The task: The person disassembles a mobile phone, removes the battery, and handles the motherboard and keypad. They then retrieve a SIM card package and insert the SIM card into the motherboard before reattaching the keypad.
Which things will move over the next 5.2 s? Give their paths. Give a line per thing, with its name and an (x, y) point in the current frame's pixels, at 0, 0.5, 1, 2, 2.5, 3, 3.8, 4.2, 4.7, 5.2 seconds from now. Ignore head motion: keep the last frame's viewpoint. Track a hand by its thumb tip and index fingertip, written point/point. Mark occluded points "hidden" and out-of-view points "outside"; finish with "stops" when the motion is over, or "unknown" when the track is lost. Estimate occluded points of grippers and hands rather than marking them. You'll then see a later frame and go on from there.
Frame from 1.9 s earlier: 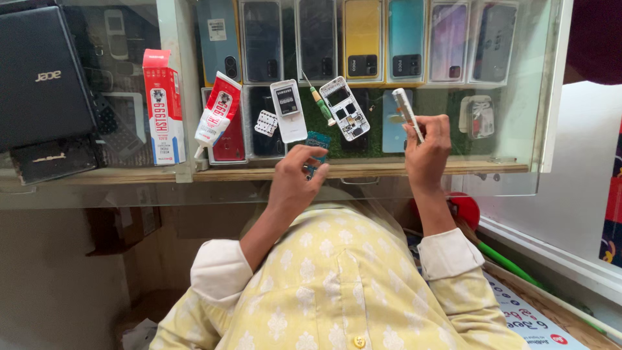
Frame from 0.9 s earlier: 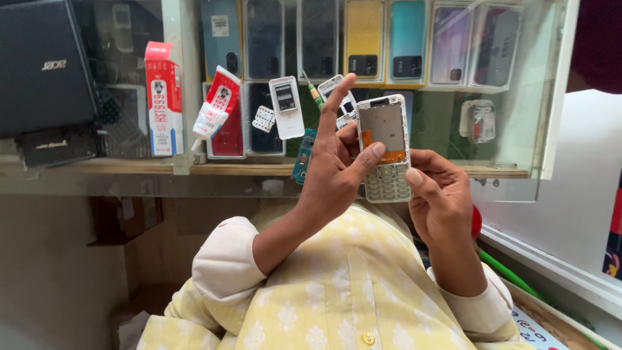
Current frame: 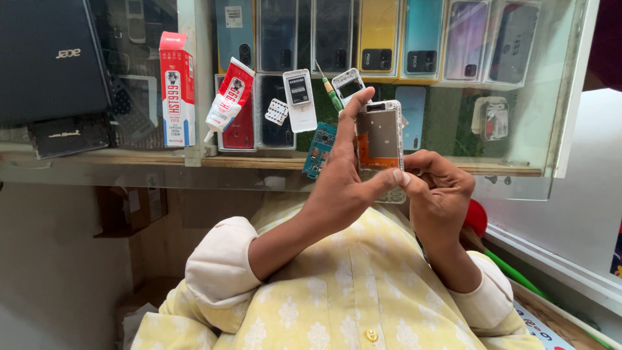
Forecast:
white phone front housing with keypad: (381, 152) (378, 156) (377, 161) (377, 176) (377, 179) (375, 177) (375, 168) stops
small LCD screen with orange ribbon: (379, 139) (376, 144) (378, 149) (377, 158) (378, 161) (376, 159) (377, 152) (380, 148) stops
left hand: (403, 175)/(368, 89) (395, 189)/(361, 94) (388, 188)/(357, 94) (384, 194)/(352, 105) (385, 196)/(353, 108) (383, 196)/(351, 103) (384, 188)/(351, 95) (392, 183)/(351, 92) (392, 181)/(352, 87) (389, 186)/(356, 91)
right hand: (401, 173)/(399, 165) (402, 182)/(398, 169) (414, 170)/(417, 160) (414, 198)/(395, 180) (406, 203)/(397, 185) (399, 187)/(396, 176) (399, 200)/(394, 179) (398, 196)/(394, 176) (401, 183)/(398, 174) (402, 177)/(403, 176)

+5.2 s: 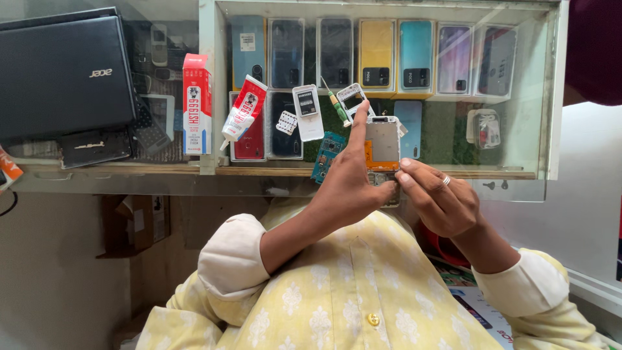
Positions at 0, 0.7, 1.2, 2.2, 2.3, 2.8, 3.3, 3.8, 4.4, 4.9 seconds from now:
white phone front housing with keypad: (383, 161) (382, 158) (380, 164) (407, 159) stops
small LCD screen with orange ribbon: (383, 146) (382, 144) (407, 135) (450, 191) (451, 183) (401, 186) (376, 192) (369, 174) (388, 156) (398, 158)
left hand: (394, 182)/(360, 97) (396, 181)/(362, 94) (391, 183)/(356, 103) (395, 167)/(400, 146) (409, 172)/(413, 157) (392, 205)/(390, 141) (360, 203)/(376, 156) (340, 167)/(378, 141) (362, 152)/(398, 131) (377, 159)/(402, 127)
right hand: (405, 173)/(406, 170) (395, 180)/(414, 166) (433, 155)/(435, 135) (475, 206)/(477, 211) (469, 198)/(472, 203) (415, 214)/(414, 218) (425, 259)/(384, 171) (396, 222)/(369, 147) (438, 245)/(417, 144) (463, 230)/(412, 158)

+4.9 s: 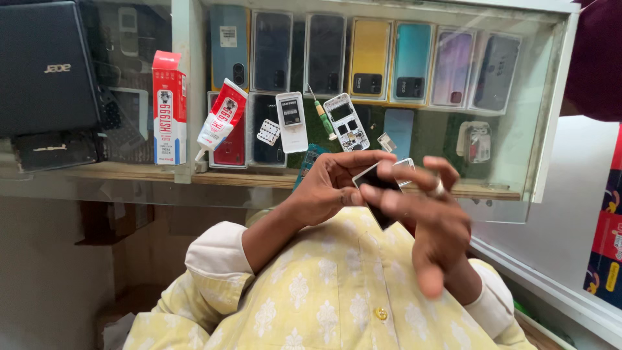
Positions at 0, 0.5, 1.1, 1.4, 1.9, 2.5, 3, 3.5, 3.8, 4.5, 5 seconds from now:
small LCD screen with orange ribbon: (381, 192) (378, 182) (355, 183) (357, 187) (398, 185) (387, 184) (428, 165) (395, 186) (389, 190) (392, 192) (398, 197)
green phone motherboard: (311, 163) (311, 163) (311, 163) (311, 163) (313, 167) (317, 161) (334, 170) (348, 171) (352, 170) (354, 171) (363, 181)
left hand: (358, 196)/(389, 155) (378, 182)/(375, 155) (338, 186)/(339, 170) (335, 190)/(340, 174) (317, 179)/(301, 156) (325, 171)/(313, 167) (332, 179)/(335, 155) (352, 188)/(346, 158) (356, 189)/(354, 157) (356, 193)/(351, 165) (361, 205)/(360, 175)
right hand: (439, 292)/(394, 198) (382, 206)/(394, 193) (369, 194)/(373, 194) (370, 197)/(367, 188) (400, 185)/(399, 179) (395, 187)/(394, 178) (443, 181)/(447, 176) (401, 195)/(390, 146) (390, 190)/(392, 158) (373, 197)/(375, 185) (378, 203)/(378, 195)

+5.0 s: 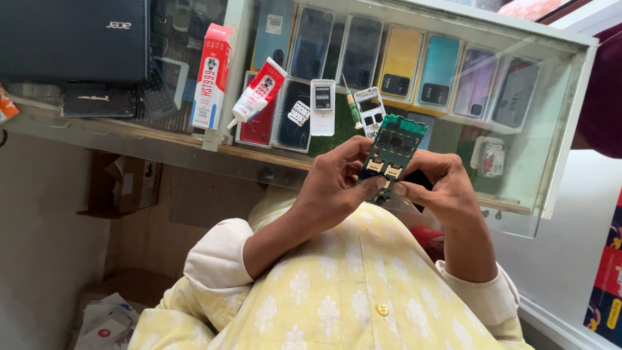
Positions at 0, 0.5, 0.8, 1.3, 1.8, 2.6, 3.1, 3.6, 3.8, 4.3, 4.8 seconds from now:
small LCD screen with orange ribbon: (417, 185) (422, 192) (423, 195) (434, 191) (411, 186) (420, 181) (420, 180) (421, 176) (421, 177) (425, 176) (430, 176)
green phone motherboard: (390, 157) (398, 170) (398, 172) (373, 159) (381, 165) (388, 163) (390, 161) (394, 161) (395, 161) (402, 160) (406, 161)
left hand: (384, 182)/(387, 154) (388, 194)/(391, 165) (388, 195)/(390, 168) (375, 181)/(372, 155) (379, 187)/(378, 158) (387, 185)/(387, 162) (398, 192)/(397, 162) (407, 194)/(397, 158) stops
right hand: (397, 187)/(397, 182) (398, 197)/(399, 190) (398, 198)/(401, 193) (434, 184)/(429, 154) (414, 176)/(415, 148) (413, 176)/(423, 150) (408, 174)/(423, 151) (412, 175)/(420, 152) (402, 186)/(423, 153) (400, 185)/(421, 156) (406, 183)/(428, 154)

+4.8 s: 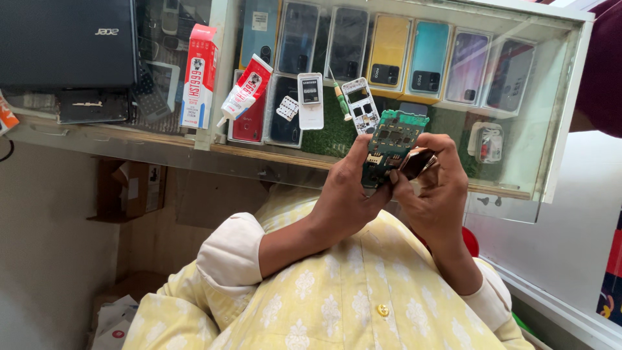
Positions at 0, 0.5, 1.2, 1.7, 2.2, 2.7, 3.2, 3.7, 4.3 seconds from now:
small LCD screen with orange ribbon: (418, 163) (417, 162) (380, 154) (344, 171) (348, 185) (347, 207) (330, 208) (269, 218) hidden
green phone motherboard: (392, 149) (389, 147) (355, 139) (321, 151) (315, 170) (319, 203) (307, 209) (248, 225) (231, 174)
left hand: (392, 182)/(382, 142) (394, 184)/(383, 140) (393, 187)/(380, 133) (343, 209)/(360, 120) (343, 213)/(365, 136) (285, 215)/(312, 147) (319, 231)/(325, 188) (268, 238)/(280, 214) (204, 177)/(247, 154)
right hand: (395, 172)/(415, 141) (402, 173)/(421, 133) (386, 167)/(403, 144) (353, 200)/(352, 172) (356, 215)/(352, 180) (364, 229)/(349, 204) (336, 223)/(330, 203) (271, 225)/(272, 207) (300, 106)/(284, 65)

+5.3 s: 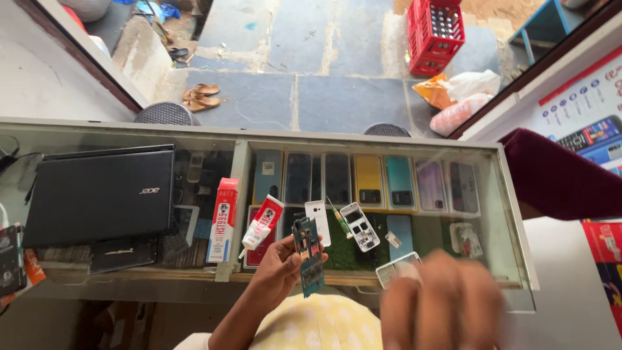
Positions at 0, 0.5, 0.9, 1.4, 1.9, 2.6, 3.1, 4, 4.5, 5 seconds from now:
green phone motherboard: (309, 257) (309, 256) (307, 255) (282, 264) (255, 312) outside outside hidden outside outside
Samsung phone battery: hidden hidden hidden (331, 213) (349, 225) hidden hidden hidden hidden hidden
left hand: (295, 256)/(315, 239) (294, 254)/(315, 239) (291, 256)/(314, 239) (261, 271)/(289, 246) (227, 327)/(257, 286) outside outside unknown

